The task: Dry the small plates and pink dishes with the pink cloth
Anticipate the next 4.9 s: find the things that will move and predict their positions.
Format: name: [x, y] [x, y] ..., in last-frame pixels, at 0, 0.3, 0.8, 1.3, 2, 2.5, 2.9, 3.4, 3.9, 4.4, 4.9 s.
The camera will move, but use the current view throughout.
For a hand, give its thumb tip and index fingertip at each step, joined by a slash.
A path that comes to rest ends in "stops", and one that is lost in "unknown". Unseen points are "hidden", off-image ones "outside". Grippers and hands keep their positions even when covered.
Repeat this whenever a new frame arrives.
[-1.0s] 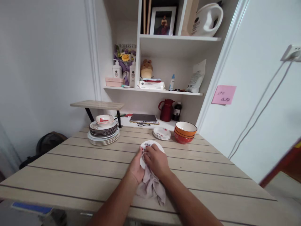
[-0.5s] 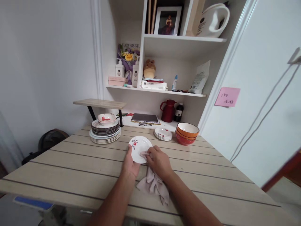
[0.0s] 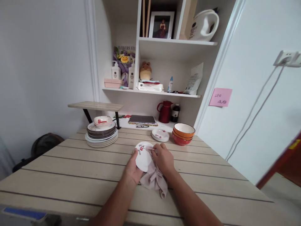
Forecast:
small white plate with red flowers: [145, 156] [138, 152] [145, 157] [148, 158] [150, 157] [141, 154] [148, 159] [138, 153] [146, 158] [146, 156] [143, 155]
pink cloth: [154, 178] [151, 188] [154, 180] [151, 181] [151, 185] [154, 187] [155, 179] [152, 192] [157, 180] [152, 191] [159, 182]
left hand: [139, 149]/[145, 148] [130, 148]/[135, 145] [139, 149]/[145, 148] [144, 150]/[151, 151] [144, 150]/[151, 152] [133, 149]/[138, 146] [144, 150]/[150, 150] [131, 149]/[136, 146] [140, 150]/[145, 149] [138, 149]/[144, 149] [135, 149]/[139, 147]
right hand: [153, 151]/[153, 150] [144, 160]/[144, 158] [152, 152]/[152, 151] [148, 152]/[149, 151] [146, 155]/[146, 154] [148, 158]/[148, 156] [153, 150]/[153, 149] [144, 160]/[144, 158] [154, 152]/[154, 151] [143, 161]/[142, 159] [154, 152]/[154, 151]

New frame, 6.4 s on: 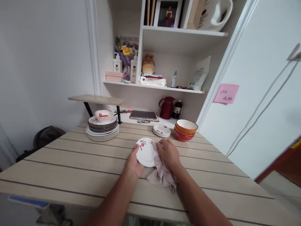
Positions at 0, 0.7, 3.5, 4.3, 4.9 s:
small white plate with red flowers: [147, 152] [144, 149] [156, 144] [155, 145] [152, 145]
pink cloth: [162, 174] [160, 178] [151, 149] [147, 148] [140, 152]
left hand: [140, 144]/[145, 142] [138, 144]/[143, 141] [160, 161]/[161, 148] [147, 151]/[152, 147] [157, 158]/[165, 156]
right hand: [158, 145]/[158, 145] [154, 148]/[153, 146] [160, 140]/[156, 140] [159, 140]/[155, 139] [159, 139]/[154, 143]

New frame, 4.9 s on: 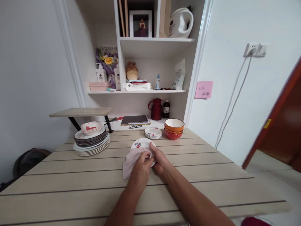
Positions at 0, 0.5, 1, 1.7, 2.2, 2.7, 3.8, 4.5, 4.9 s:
small white plate with red flowers: [143, 151] [142, 156] [144, 155] [144, 155] [142, 158] [141, 161] [145, 153] [146, 153] [141, 157]
pink cloth: [132, 161] [126, 165] [124, 170] [122, 170] [116, 171] [118, 175] [125, 173] [122, 174] [120, 178]
left hand: [149, 163]/[157, 160] [144, 160]/[151, 157] [148, 161]/[152, 159] [144, 157]/[146, 157] [136, 153]/[139, 150] [140, 155]/[143, 150] [156, 168]/[154, 153] [151, 171]/[151, 153] [146, 167]/[140, 147]
right hand: [149, 143]/[145, 149] [149, 142]/[140, 151] [150, 143]/[142, 149] [150, 143]/[140, 147] [146, 145]/[140, 149] [144, 145]/[137, 151] [152, 143]/[141, 148] [152, 143]/[143, 147] [147, 144]/[140, 147]

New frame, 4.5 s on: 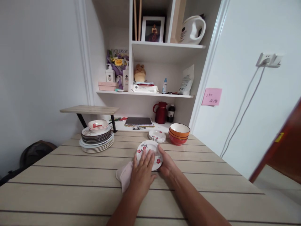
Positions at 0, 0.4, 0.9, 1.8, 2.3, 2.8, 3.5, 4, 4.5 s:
small white plate with red flowers: [150, 156] [145, 159] [144, 159] [150, 151] [144, 158] [149, 153] [147, 154] [144, 157] [141, 161]
pink cloth: [125, 174] [123, 178] [122, 177] [123, 178] [121, 177] [143, 164] [151, 160] [147, 158] [143, 159]
left hand: [154, 174]/[155, 155] [149, 169]/[145, 149] [146, 169]/[151, 151] [147, 168]/[151, 151] [152, 172]/[151, 151] [132, 171]/[136, 158] [153, 176]/[159, 163] [146, 163]/[148, 155] [140, 161]/[148, 156]
right hand: [157, 145]/[147, 149] [152, 146]/[144, 148] [152, 147]/[143, 149] [160, 143]/[150, 143] [151, 148]/[145, 149] [157, 144]/[148, 147] [155, 145]/[147, 149] [151, 145]/[145, 147] [148, 147]/[141, 151]

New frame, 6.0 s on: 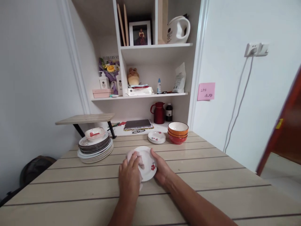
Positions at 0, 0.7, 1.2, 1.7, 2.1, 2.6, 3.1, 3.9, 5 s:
small white plate with red flowers: [142, 163] [147, 159] [145, 161] [141, 167] [143, 163] [143, 166] [145, 161] [142, 165] [143, 163]
pink cloth: [138, 164] [144, 167] [141, 160] [140, 168] [148, 170] [140, 166] [148, 168] [138, 165] [149, 171]
left hand: [135, 167]/[141, 159] [139, 169]/[144, 161] [145, 172]/[147, 161] [140, 165]/[142, 155] [146, 170]/[151, 161] [139, 166]/[142, 156] [147, 173]/[153, 163] [136, 167]/[140, 156] [148, 172]/[151, 164]

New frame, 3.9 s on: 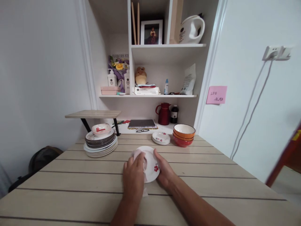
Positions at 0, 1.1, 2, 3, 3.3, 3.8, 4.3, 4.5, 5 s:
small white plate with red flowers: [146, 164] [147, 162] [145, 167] [151, 157] [149, 159] [142, 168] [143, 169] [144, 169] [150, 161]
pink cloth: [142, 163] [153, 170] [146, 170] [147, 170] [154, 173] [148, 176] [149, 176] [153, 177] [150, 179]
left hand: [140, 165]/[145, 155] [151, 171]/[156, 164] [143, 165]/[147, 156] [144, 168]/[148, 160] [151, 173]/[157, 165] [146, 165]/[150, 158] [148, 165]/[151, 157] [152, 170]/[158, 162] [148, 173]/[155, 170]
right hand: [153, 149]/[145, 153] [156, 148]/[144, 156] [152, 150]/[142, 157] [160, 147]/[151, 149] [158, 147]/[146, 151] [152, 150]/[141, 159] [153, 150]/[142, 158] [156, 149]/[142, 159] [154, 150]/[151, 151]

